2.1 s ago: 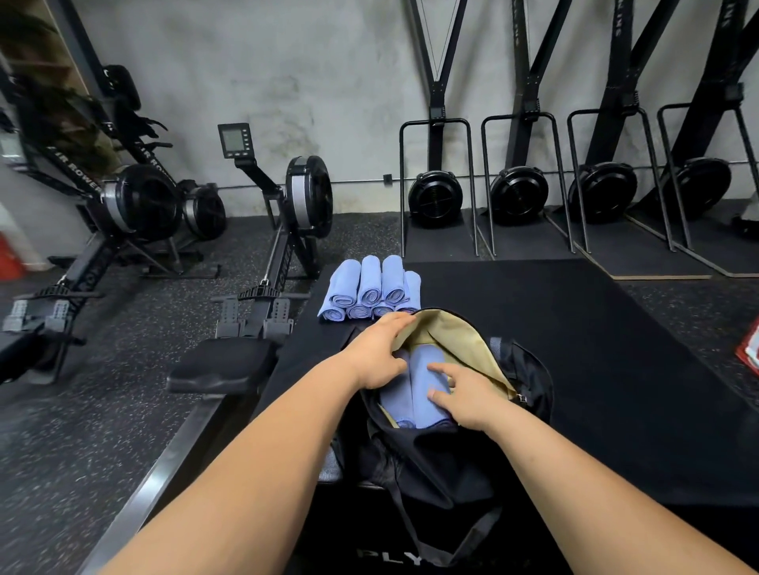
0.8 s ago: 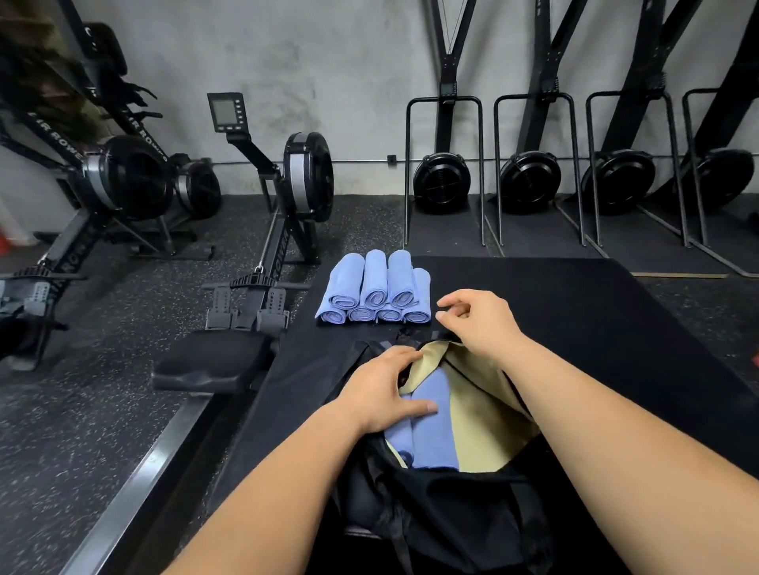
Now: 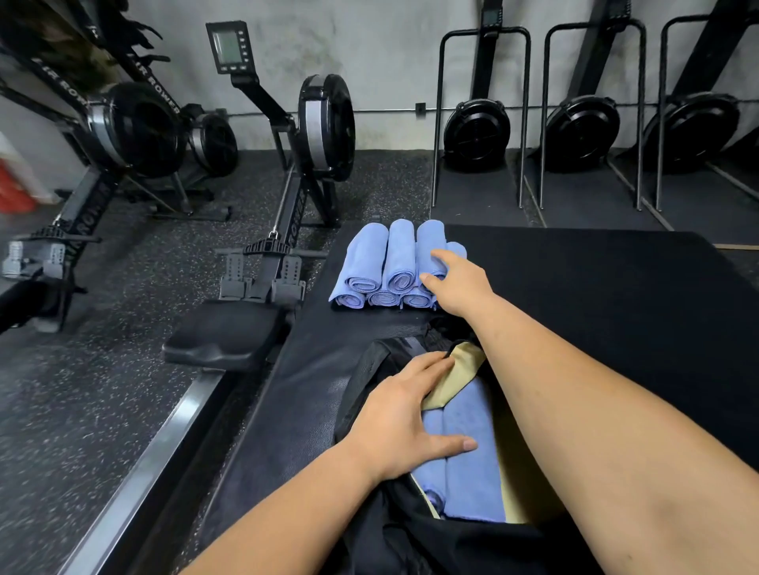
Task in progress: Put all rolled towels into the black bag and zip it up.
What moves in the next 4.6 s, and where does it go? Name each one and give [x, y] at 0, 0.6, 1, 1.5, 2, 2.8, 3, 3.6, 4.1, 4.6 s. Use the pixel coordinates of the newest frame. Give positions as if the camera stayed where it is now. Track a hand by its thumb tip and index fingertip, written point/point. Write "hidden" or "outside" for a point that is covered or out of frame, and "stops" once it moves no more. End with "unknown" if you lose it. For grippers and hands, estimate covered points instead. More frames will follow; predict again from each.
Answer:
black duffel bag: [451, 504] [445, 497] [449, 506] [482, 511] [498, 523] [507, 536] [505, 538] [505, 536] [499, 532] [484, 505]
rolled blue towel: [432, 249] [431, 248] [437, 250] [476, 261] [547, 411] [532, 473] [529, 465] [517, 455] [529, 457] [529, 457]
left hand: [475, 443]/[453, 356] [477, 443]/[452, 354] [476, 442]/[449, 355] [479, 441]/[456, 350] [459, 422]/[460, 333] [469, 427]/[483, 337] [471, 426]/[487, 341] [488, 443]/[489, 348] [519, 435]/[510, 345] [514, 426]/[485, 336]
right hand: [423, 276]/[435, 253] [422, 268]/[432, 256] [450, 266]/[452, 245] [501, 298]/[502, 264] [597, 473]/[585, 423] [546, 515]/[551, 479] [532, 485]/[551, 447] [512, 481]/[523, 418] [541, 326]/[539, 323] [461, 307]/[463, 282]

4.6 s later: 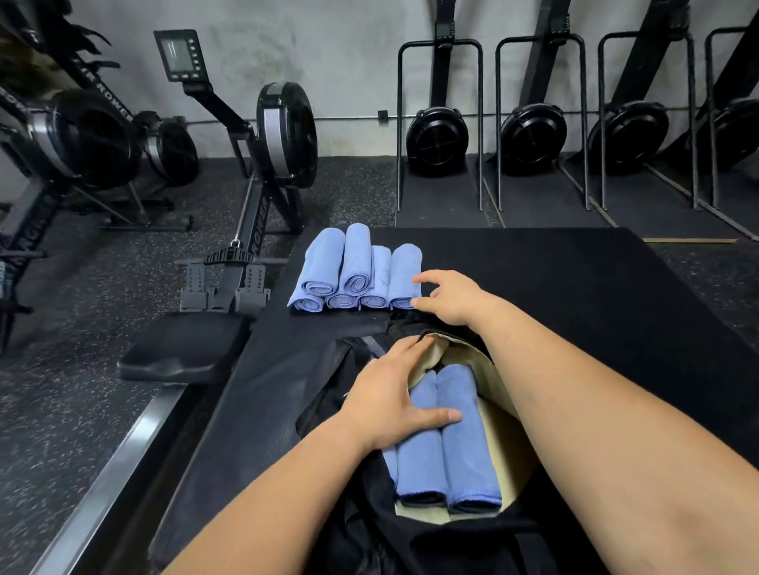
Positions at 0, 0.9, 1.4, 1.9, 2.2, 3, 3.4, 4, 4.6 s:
black duffel bag: [433, 486] [430, 486] [451, 469] [446, 461] [442, 452] [437, 446] [441, 448] [443, 451] [447, 453]
rolled blue towel: [406, 276] [423, 261] [515, 319] [559, 444] [551, 431] [515, 413] [525, 416] [522, 438] [520, 434]
left hand: [458, 411]/[432, 329] [457, 411]/[425, 330] [462, 418]/[455, 342] [441, 363]/[464, 313] [446, 360]/[462, 301] [474, 452]/[449, 343] [492, 458]/[490, 387] [513, 450]/[512, 409] [493, 473]/[490, 396]
right hand: [412, 304]/[414, 281] [416, 278]/[429, 265] [516, 350]/[534, 325] [571, 478]/[588, 444] [551, 459]/[564, 426] [536, 479]/[530, 458] [548, 470]/[539, 456] [502, 477]/[506, 422] [539, 488]/[519, 449]

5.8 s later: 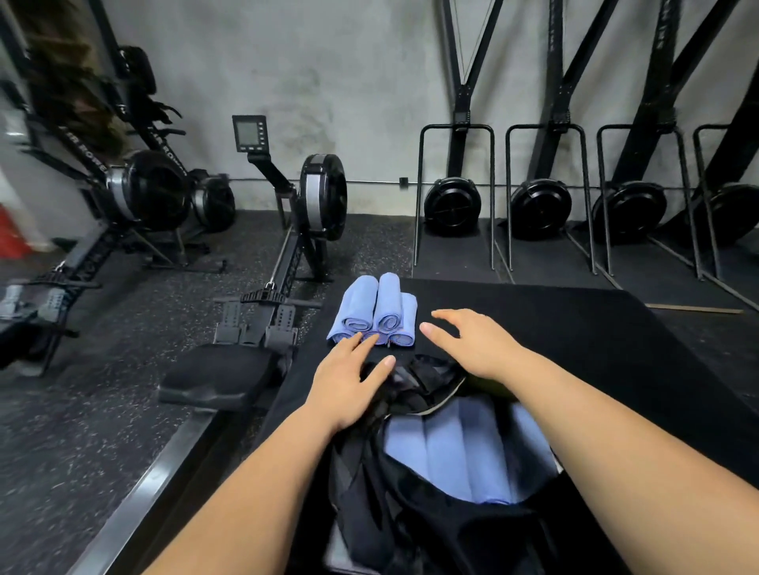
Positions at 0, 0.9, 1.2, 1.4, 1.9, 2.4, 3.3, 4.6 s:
black duffel bag: [445, 480] [445, 480] [445, 480] [445, 480] [445, 480] [450, 466] [454, 471] [467, 469]
rolled blue towel: [388, 302] [386, 293] [382, 300] [369, 309] [410, 340] [457, 386] [454, 466] [385, 425]
left hand: [391, 359]/[375, 333] [343, 360]/[331, 351] [340, 343]/[332, 341] [352, 319]/[354, 319] [403, 355]/[393, 322] [408, 406]/[405, 377] [382, 457]/[376, 374] [365, 464]/[379, 361]
right hand: [423, 326]/[433, 313] [381, 313]/[383, 303] [391, 316]/[387, 306] [381, 325]/[379, 315] [412, 336]/[421, 350] [454, 385]/[467, 387] [465, 463]/[483, 456] [372, 455]/[371, 414]

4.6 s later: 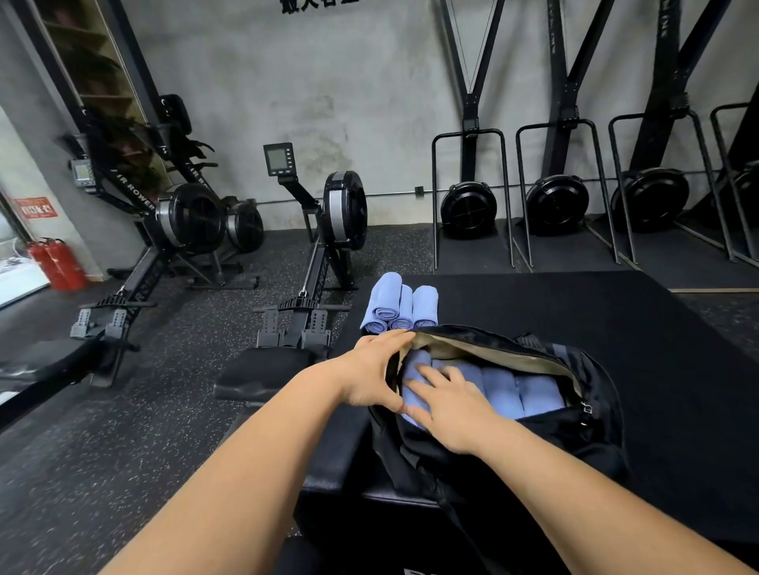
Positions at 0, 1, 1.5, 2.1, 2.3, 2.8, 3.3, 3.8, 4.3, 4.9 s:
black duffel bag: [492, 427] [478, 434] [471, 430] [470, 424] [477, 422] [485, 435] [485, 435] [481, 433] [485, 426] [492, 430]
rolled blue towel: [425, 307] [425, 307] [425, 307] [432, 305] [433, 298] [433, 308] [464, 347] [495, 372] [464, 357] [449, 381]
left hand: [403, 410]/[409, 331] [432, 350]/[440, 347] [420, 349]/[435, 357] [419, 350]/[434, 360] [422, 350]/[434, 361] [415, 305]/[413, 296] [446, 348]/[445, 330] [421, 369]/[420, 324] [432, 407]/[423, 324] [433, 424]/[421, 329]
right hand: [408, 408]/[405, 378] [449, 323]/[450, 323] [426, 310]/[425, 300] [428, 311]/[433, 305] [432, 311]/[438, 301] [447, 331]/[455, 315] [457, 340]/[477, 326] [488, 366]/[487, 354] [475, 363]/[469, 343] [440, 394]/[457, 356]

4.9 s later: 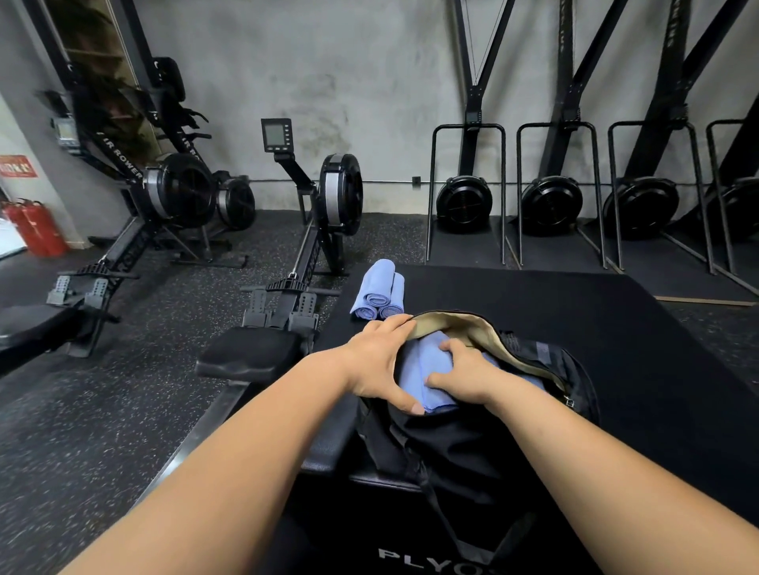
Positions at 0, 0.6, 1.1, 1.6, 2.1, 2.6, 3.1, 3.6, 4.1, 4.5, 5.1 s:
black duffel bag: [474, 421] [477, 424] [469, 430] [454, 429] [454, 429] [454, 429] [454, 429] [454, 429] [454, 429] [468, 424] [465, 427]
rolled blue towel: [379, 283] [379, 283] [379, 283] [379, 283] [377, 279] [377, 280] [378, 275] [394, 272] [463, 294] [517, 340] [494, 374]
left hand: [419, 411]/[413, 317] [425, 411]/[415, 316] [416, 332]/[400, 300] [381, 322]/[369, 311] [355, 340]/[350, 336] [363, 344]/[353, 338] [349, 310]/[347, 302] [386, 272]/[376, 257] [456, 302]/[451, 273] [439, 345]/[456, 336] [439, 334]/[449, 297]
right hand: [428, 383]/[446, 347] [432, 411]/[437, 367] [439, 309]/[438, 313] [394, 296]/[397, 288] [373, 303]/[372, 281] [362, 306]/[373, 290] [386, 276]/[382, 280] [405, 286]/[401, 284] [458, 278]/[478, 279] [512, 331]/[539, 334] [483, 360]/[481, 366]

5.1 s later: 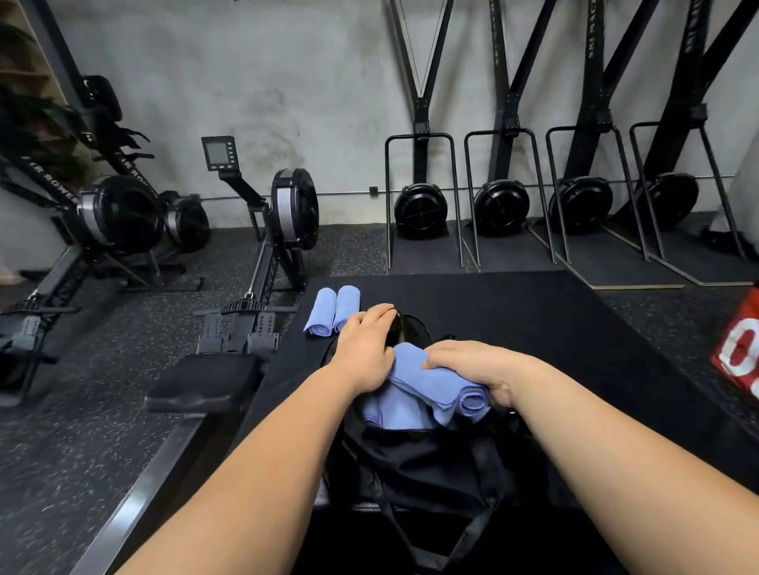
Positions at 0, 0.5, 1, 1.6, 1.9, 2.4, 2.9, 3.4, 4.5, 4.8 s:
rolled blue towel: [439, 382] [457, 368] [426, 385] [431, 393] [430, 386] stops
rolled blue towel: [346, 307] [346, 307] [346, 307] [346, 307] [346, 307] [346, 307] [346, 307] [344, 303] [346, 277] [379, 289]
left hand: [385, 346]/[393, 308] [415, 403]/[403, 330] [406, 422]/[389, 331] [402, 431]/[389, 347] [404, 425]/[393, 344] [387, 351]/[371, 316] [343, 341]/[329, 325] [339, 347]/[327, 334] [342, 283]/[334, 278] [374, 304]/[367, 279]
right hand: [426, 370]/[426, 374] [452, 364]/[464, 346] [422, 376]/[439, 358] [433, 377]/[443, 379] [444, 411]/[434, 370] [411, 334]/[408, 328] [358, 314]/[356, 301] [336, 328]/[337, 313] [365, 318]/[351, 294] [399, 297]/[401, 295]

